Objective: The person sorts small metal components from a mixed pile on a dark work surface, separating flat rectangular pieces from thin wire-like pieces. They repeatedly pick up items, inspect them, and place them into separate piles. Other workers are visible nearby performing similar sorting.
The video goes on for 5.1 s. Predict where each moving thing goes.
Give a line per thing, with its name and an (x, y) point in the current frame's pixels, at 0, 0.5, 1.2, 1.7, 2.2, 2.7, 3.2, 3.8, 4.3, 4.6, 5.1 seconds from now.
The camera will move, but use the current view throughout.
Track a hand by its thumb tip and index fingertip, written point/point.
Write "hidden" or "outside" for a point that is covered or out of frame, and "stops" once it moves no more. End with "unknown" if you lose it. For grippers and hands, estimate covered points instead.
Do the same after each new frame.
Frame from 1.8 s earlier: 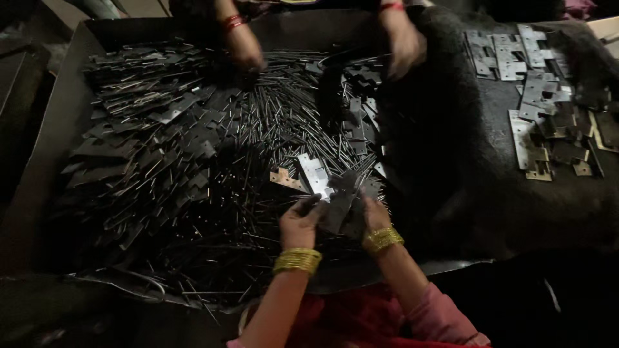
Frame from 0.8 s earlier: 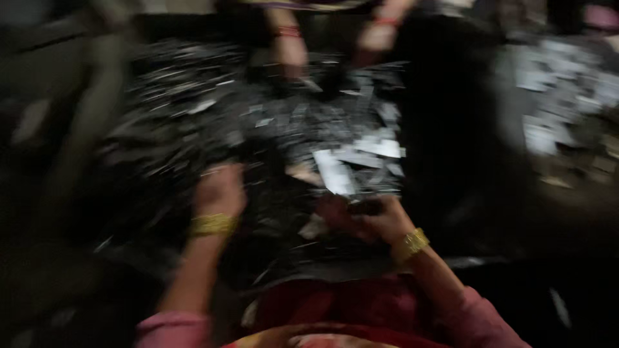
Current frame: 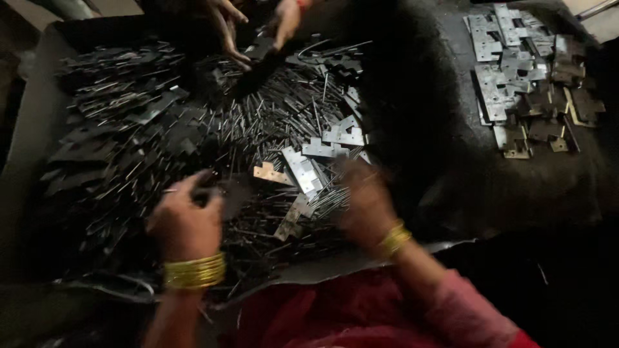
dark notched hinge leaf: (228, 195) (320, 182) (372, 201) (370, 209) (358, 206) (289, 223) (375, 143) hidden hidden hidden hidden
grey steel hinge leaf: (325, 149) (325, 149) (327, 157) (328, 163) (337, 168) (279, 237) (371, 146) hidden hidden hidden hidden
grey notched hinge leaf: hidden hidden hidden hidden hidden hidden hidden (334, 194) (341, 171) (369, 164) (378, 209)
left hand: (217, 201)/(207, 182) (268, 202)/(268, 198) (320, 158)/(316, 154) (327, 165)/(325, 163) (321, 174)/(318, 172) (272, 235)/(271, 226) (189, 191)/(188, 190) (319, 229)/(322, 228) (269, 216)/(268, 204) (323, 173)/(323, 171) (311, 175)/(306, 171)
right hand: (333, 199)/(341, 156) (326, 180)/(324, 175) (372, 193)/(369, 190) (376, 192)/(372, 193) (368, 187)/(357, 190) (297, 203)/(296, 190) (385, 164)/(392, 149) (350, 182)/(343, 194) (355, 173)/(342, 165) (385, 174)/(380, 161) (373, 194)/(372, 202)

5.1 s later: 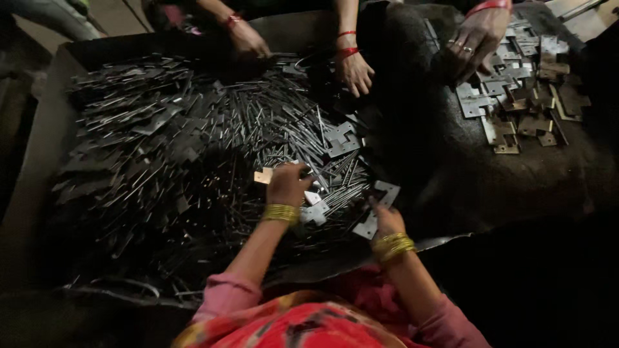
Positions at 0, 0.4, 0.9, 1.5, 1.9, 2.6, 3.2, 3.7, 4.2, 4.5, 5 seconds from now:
grey notched hinge leaf: (376, 209) (342, 207) (340, 190) (288, 226) (437, 135) hidden hidden hidden hidden hidden hidden
grey notched hinge leaf: hidden hidden hidden hidden hidden (344, 188) (345, 165) (357, 220) (314, 211) (266, 231) (360, 166)
left hand: (310, 177)/(306, 174) (283, 192)/(277, 186) (326, 203)/(314, 192) (208, 203)/(216, 212) (177, 204)/(174, 214) (307, 238)/(320, 227) (299, 170)/(299, 171) (280, 174)/(276, 168) (295, 211)/(283, 200) (255, 241)/(257, 228) (189, 151)/(185, 156)
right hand: (371, 194)/(371, 202) (336, 201)/(336, 201) (336, 197)/(331, 196) (301, 233)/(303, 226) (445, 148)/(466, 134) (346, 183)/(339, 177) (358, 168)/(354, 163) (358, 206)/(355, 203) (312, 211)/(306, 208) (274, 212)/(273, 187) (375, 181)/(377, 171)

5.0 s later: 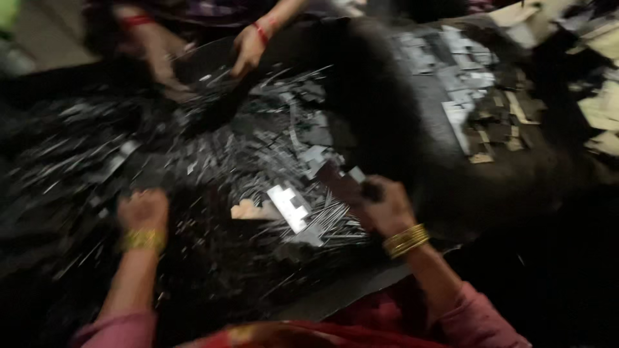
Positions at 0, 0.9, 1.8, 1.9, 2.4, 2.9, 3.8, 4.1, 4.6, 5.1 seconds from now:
bright silver hinge leaf: (288, 207) (288, 207) (264, 224) (248, 245) (262, 213) (324, 234) (394, 167) hidden hidden hidden
grey notched hinge leaf: hidden (342, 167) (341, 186) (339, 186) (342, 220) (336, 212) (400, 163) hidden hidden hidden
dark notched hinge leaf: hidden hidden hidden hidden hidden hidden hidden (220, 216) (327, 172) (355, 176)
left hand: (155, 189)/(151, 195) (268, 267)/(279, 250) (256, 221)/(251, 213) (240, 241)/(237, 233) (259, 216)/(255, 206) (319, 226)/(304, 212) (118, 235)/(117, 242) (203, 223)/(200, 224) (276, 257)/(275, 245) (285, 248)/(282, 239)
right hand: (360, 200)/(360, 188) (332, 186)/(324, 172) (340, 196)/(334, 193) (336, 196)/(327, 193) (338, 204)/(334, 207) (330, 212)/(322, 212) (401, 181)/(413, 166) (442, 127)/(465, 114) (321, 187)/(318, 182) (341, 188)/(343, 189)

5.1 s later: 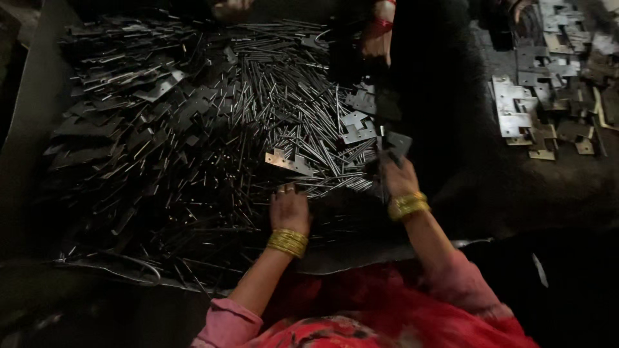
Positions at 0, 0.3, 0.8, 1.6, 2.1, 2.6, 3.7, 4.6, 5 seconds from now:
copper-tinted hinge leaf: (287, 161) (287, 161) (287, 161) (287, 161) (287, 161) (287, 161) (344, 197) (271, 218) (383, 191)
dull notched hinge leaf: (322, 195) (322, 190) (323, 211) (409, 156) hidden hidden hidden hidden hidden
dark notched hinge leaf: (393, 151) (374, 194) (331, 196) (416, 151) hidden hidden hidden hidden hidden
pale steel hinge leaf: hidden hidden hidden (174, 136) (275, 190) (345, 148) (368, 186) (275, 210) (388, 185)
left hand: (308, 205)/(306, 196) (326, 200)/(326, 188) (313, 205)/(293, 191) (171, 164)/(164, 168) (263, 205)/(259, 187) (281, 165)/(277, 156) (335, 177)/(333, 174) (166, 150)/(173, 159) (122, 155)/(95, 130)
right hand: (376, 160)/(377, 162) (366, 184)/(367, 180) (328, 185)/(319, 186) (428, 172)/(431, 164) (455, 122)/(476, 96) (354, 150)/(339, 141) (371, 166)/(361, 174) (292, 219)/(285, 206) (395, 199)/(395, 185)

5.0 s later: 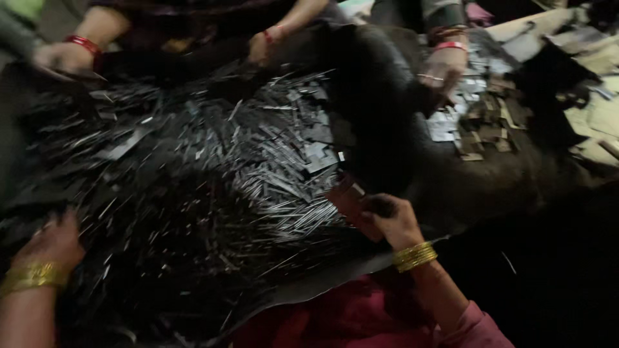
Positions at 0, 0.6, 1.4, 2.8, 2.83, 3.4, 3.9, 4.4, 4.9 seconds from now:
copper-tinted hinge leaf: (352, 209) (423, 157) hidden hidden hidden hidden hidden hidden hidden
pale steel hinge leaf: (356, 203) (428, 154) hidden hidden hidden hidden hidden hidden hidden
dark notched hinge leaf: hidden hidden hidden (325, 219) (331, 214) (309, 213) (312, 216) (316, 219) (320, 222)
left hand: (89, 215)/(59, 195) (81, 208)/(68, 199) (128, 205)/(128, 209) (329, 269)/(321, 242) (320, 261)/(313, 236) (308, 163)/(310, 161) (310, 162)/(302, 155) (298, 167)/(288, 166) (304, 236)/(296, 228)
right hand: (364, 214)/(362, 202) (430, 163)/(436, 155) (405, 122)/(428, 108) (330, 199)/(319, 199) (332, 191)/(322, 192) (319, 220)/(314, 211) (312, 217)/(314, 215) (325, 203)/(319, 198) (326, 210)/(316, 207)

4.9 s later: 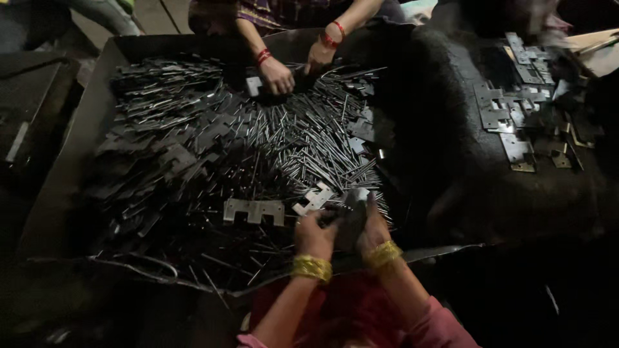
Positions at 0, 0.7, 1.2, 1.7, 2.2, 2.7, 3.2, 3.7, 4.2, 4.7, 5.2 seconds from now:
long grey notched hinge leaf: (254, 210) (254, 210) (254, 210) (254, 210) (254, 210) (254, 210) (254, 210) (254, 210) (237, 226) (354, 188) (365, 178)
dark notched hinge leaf: (352, 215) (345, 225) (468, 161) hidden hidden hidden hidden hidden hidden hidden hidden
grey steel hinge leaf: hidden hidden hidden (305, 179) (353, 181) (444, 165) (376, 204) (335, 227) (459, 139) hidden hidden
left hand: (335, 225)/(328, 217) (305, 227)/(300, 199) (256, 202)/(254, 203) (303, 191)/(296, 197) (301, 207)/(301, 198) (385, 160)/(376, 151) (361, 223)/(354, 232) (317, 235)/(316, 227) (268, 217)/(267, 216) (341, 218)/(342, 219) (296, 220)/(301, 207)
right hand: (360, 204)/(350, 200) (358, 233)/(358, 218) (471, 170)/(485, 163) (456, 149)/(471, 149) (360, 193)/(358, 187) (427, 173)/(426, 171) (395, 201)/(380, 206) (335, 221)/(343, 197) (458, 152)/(477, 146) (370, 182)/(351, 191) (378, 188)/(376, 181)

